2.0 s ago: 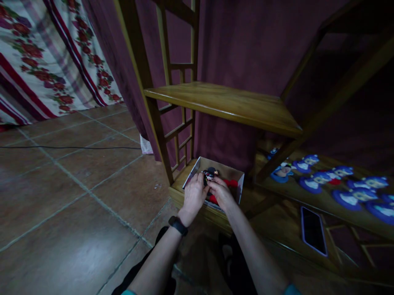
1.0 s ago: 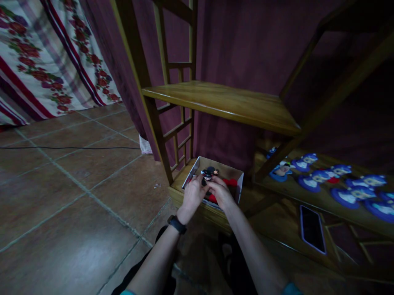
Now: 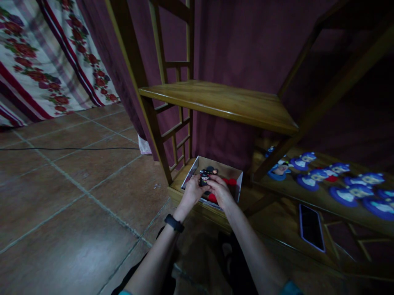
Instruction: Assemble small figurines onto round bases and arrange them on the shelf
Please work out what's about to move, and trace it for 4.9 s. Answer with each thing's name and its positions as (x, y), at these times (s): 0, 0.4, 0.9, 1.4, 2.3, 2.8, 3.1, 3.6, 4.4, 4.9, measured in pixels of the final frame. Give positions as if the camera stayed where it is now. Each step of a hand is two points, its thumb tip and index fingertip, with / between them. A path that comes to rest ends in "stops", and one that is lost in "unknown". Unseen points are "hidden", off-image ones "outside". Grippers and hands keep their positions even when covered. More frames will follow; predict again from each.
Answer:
left hand: (209, 187)/(206, 180) (209, 185)/(207, 178) (207, 184)/(204, 175) (204, 179)/(203, 176) (205, 179)/(204, 176) (208, 180)/(201, 174) (206, 179)/(202, 172) stops

